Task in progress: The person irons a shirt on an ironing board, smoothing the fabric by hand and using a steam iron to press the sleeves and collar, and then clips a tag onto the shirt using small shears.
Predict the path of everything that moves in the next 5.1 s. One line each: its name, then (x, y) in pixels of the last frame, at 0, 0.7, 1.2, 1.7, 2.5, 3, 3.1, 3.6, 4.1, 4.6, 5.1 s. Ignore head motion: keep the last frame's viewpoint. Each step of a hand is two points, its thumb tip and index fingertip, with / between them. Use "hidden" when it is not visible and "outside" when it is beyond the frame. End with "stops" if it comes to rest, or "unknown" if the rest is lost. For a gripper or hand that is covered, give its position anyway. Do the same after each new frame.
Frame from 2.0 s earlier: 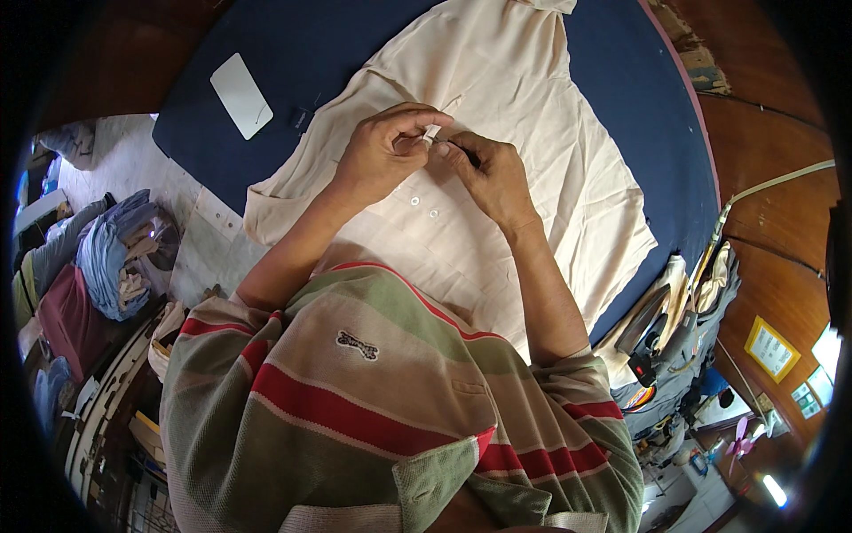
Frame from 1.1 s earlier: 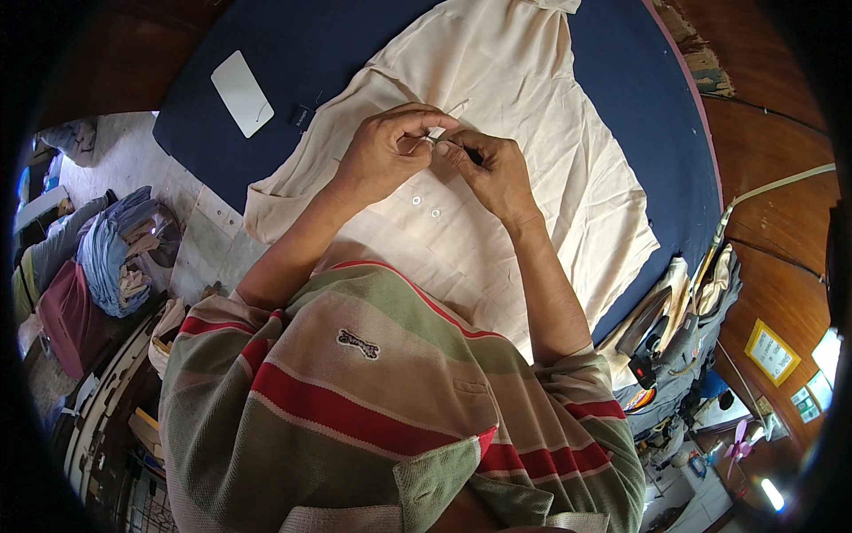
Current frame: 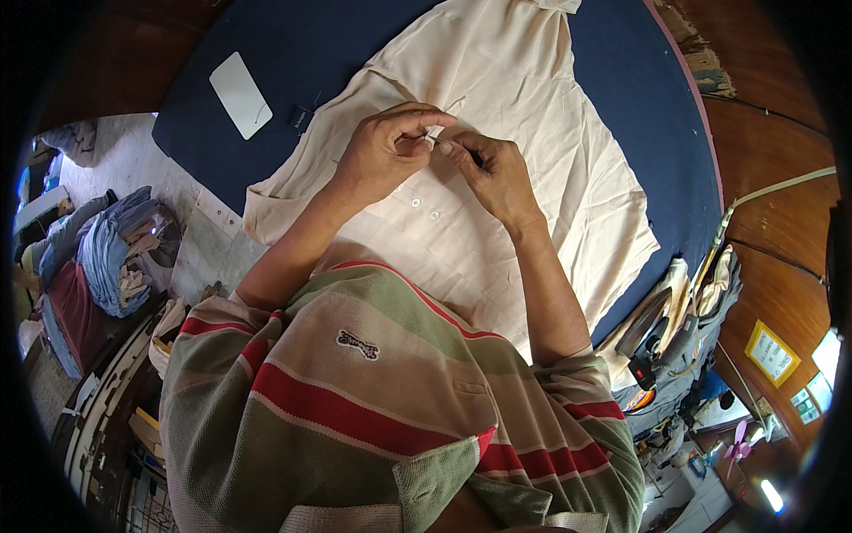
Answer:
cream button-neck shirt: (473, 207) (473, 207) (473, 207) (473, 207) (489, 211) (474, 205) (481, 205) (479, 198) (497, 221) (485, 222) (477, 211)
small black shears: (465, 152) (461, 151) (460, 151) (562, 165) (683, 211) stops
small white fabric label: (434, 132) (434, 135) (437, 134) (301, 42) hidden hidden hidden hidden hidden hidden hidden
left hand: (415, 148)/(447, 121) (418, 149)/(449, 124) (419, 150)/(451, 125) (334, 101)/(318, 58) (347, 93)/(343, 61) (388, 9)/outside (368, 24)/(361, 17) (329, 132)/(316, 126) (513, 60)/(528, 39) (569, 79)/(564, 66) (501, 16)/outside
right hand: (444, 147)/(448, 145) (444, 147)/(447, 145) (442, 151)/(444, 149) (554, 172)/(556, 150) (642, 224)/(655, 213) (659, 229)/(669, 227) (659, 230)/(672, 226) (635, 237)/(647, 229) (634, 233)/(647, 225) (631, 177)/(639, 174) (648, 219)/(662, 213)

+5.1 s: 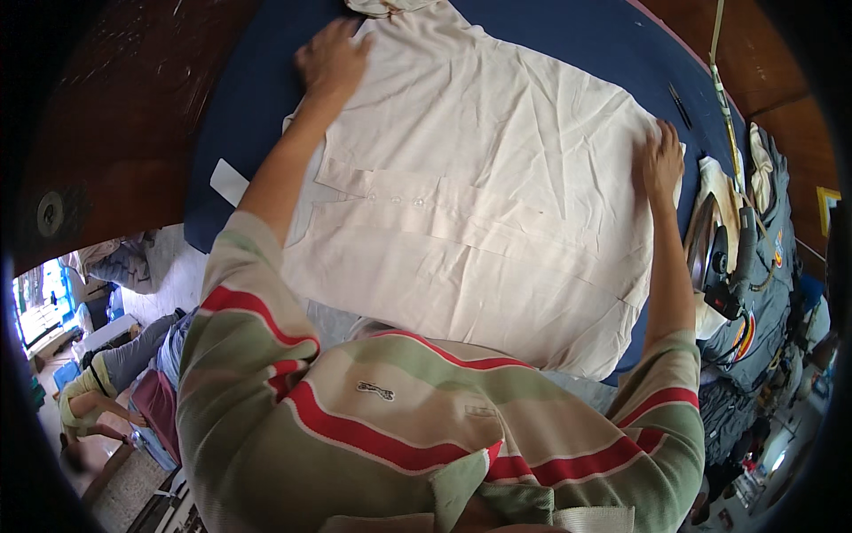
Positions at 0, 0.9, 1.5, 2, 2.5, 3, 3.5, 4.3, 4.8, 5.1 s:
cream button-neck shirt: (473, 207) (481, 210) (482, 203) (482, 203) (482, 203) (472, 192) (467, 191) (458, 198) stops
steam iron: (712, 260) (712, 260) (712, 260) (714, 248) (698, 228) (384, 107) (336, 82) (303, 130) (297, 154) (295, 154)
left hand: (388, 35)/(377, 26) (460, 36)/(459, 28) (429, 103)/(436, 73) (391, 151)/(387, 112) (315, 78)/(307, 74) (300, 105)/(293, 108) (295, 109)/(292, 111) (271, 237)/(268, 240) stops
right hand: (647, 131)/(658, 117) (651, 141)/(661, 122) (629, 191)/(648, 166) (721, 221)/(750, 217) (703, 197)/(718, 173) (359, 64)/(401, 46) (301, 56)/(336, 34) (271, 107)/(299, 78) (265, 138)/(292, 105) (265, 136)/(290, 102)

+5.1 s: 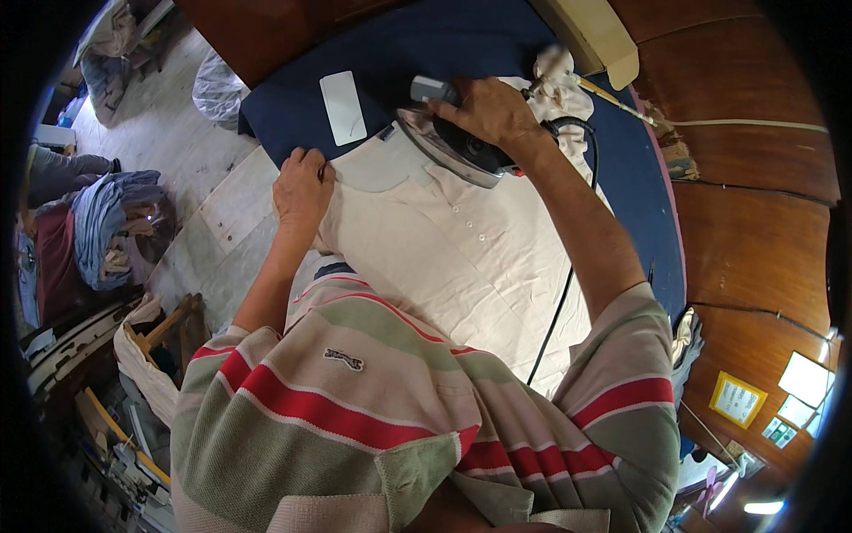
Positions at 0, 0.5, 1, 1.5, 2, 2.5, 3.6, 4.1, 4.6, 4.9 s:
cream button-neck shirt: (486, 247) (485, 247) (483, 255) (473, 251) (475, 262) stops
steam iron: (454, 141) (485, 136) (502, 194) (523, 217) (577, 283) (597, 217) (566, 220) (593, 294) (621, 316) (623, 285)
left hand: (326, 168)/(319, 167) (326, 167)/(318, 167) (323, 165)/(315, 168) (318, 158)/(307, 166) (422, 164)/(431, 141) unknown
right hand: (435, 101)/(461, 94) (473, 85)/(499, 85) (490, 172)/(508, 154) (508, 203)/(515, 181) (577, 267)/(589, 257) (601, 180)/(611, 185) (556, 191)/(572, 188) (592, 287)/(604, 278) (639, 292)/(643, 301) (633, 264)/(640, 260)

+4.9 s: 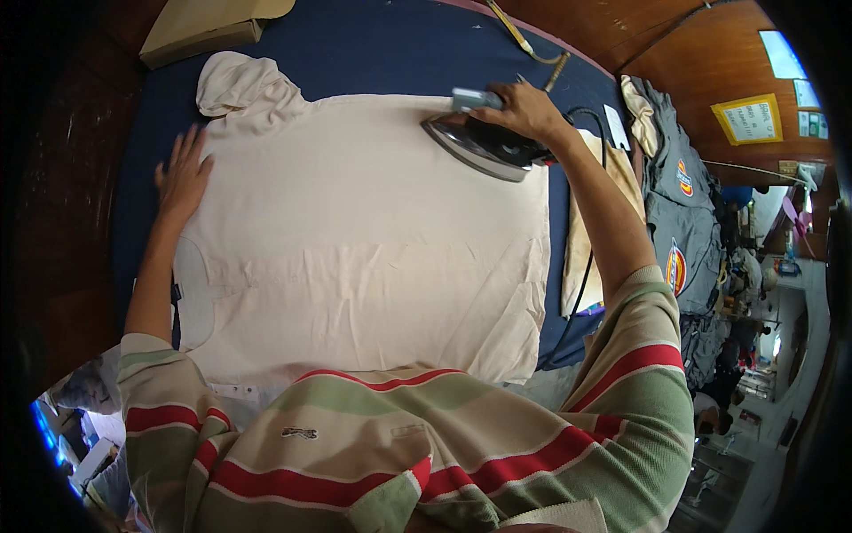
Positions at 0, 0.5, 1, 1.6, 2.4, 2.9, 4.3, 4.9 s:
steam iron: (487, 141) (484, 125) (524, 148) (520, 210) (477, 191) (392, 213) (310, 243) (538, 194)
left hand: (212, 161)/(210, 133) (306, 114)/(312, 88) (299, 114)/(310, 86) unknown
right hand: (472, 111)/(488, 94) (468, 87)/(489, 76) (516, 110)/(528, 102) (518, 204)/(530, 182) (470, 172)/(484, 148) (379, 203)/(376, 170) (280, 259)/(270, 228) (538, 175)/(539, 153)

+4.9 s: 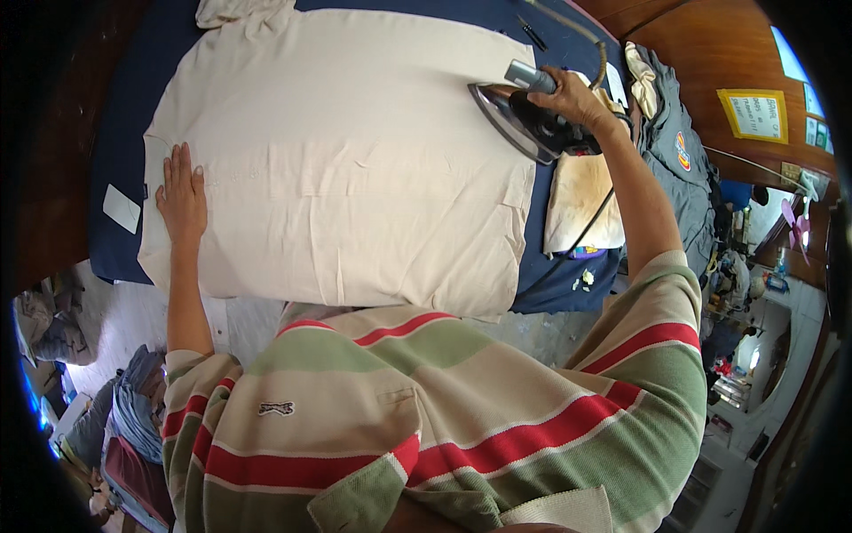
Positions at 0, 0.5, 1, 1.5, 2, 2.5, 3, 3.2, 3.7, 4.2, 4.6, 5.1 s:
cream button-neck shirt: (353, 173) (353, 173) (353, 173) (352, 158) (347, 182) (339, 135) (336, 114) (332, 117) (325, 116) (325, 116) (303, 128) (301, 131)
steam iron: (526, 121) (595, 157) (620, 156) (620, 156) (620, 156) (620, 156) (620, 156) (620, 156) (610, 161) (614, 160) (445, 172) (220, 174)
small black shears: (532, 33) (532, 33) (532, 33) (561, 40) (569, 62) (569, 62) (569, 62) (569, 62) (569, 62) (569, 62) hidden hidden
left hand: (199, 168)/(186, 144) (191, 140)/(181, 115) (187, 69)/(181, 58) outside (204, 47)/(194, 36) (210, 36)/(200, 6) (175, 206)/(159, 208) (174, 170)/(165, 175) (200, 119)/(192, 107) (190, 105)/(180, 92) (171, 164)/(168, 160) (174, 140)/(176, 130)
right hand: (527, 100)/(531, 84) (612, 124)/(619, 116) (570, 67)/(578, 57) (564, 49)/(567, 39) (524, 46)/(524, 46) (501, 55)/(518, 30) (501, 217)/(519, 190) (485, 153)/(504, 124) (623, 148)/(650, 136) (631, 148)/(647, 135) (455, 147)/(464, 108) (189, 155)/(216, 115)

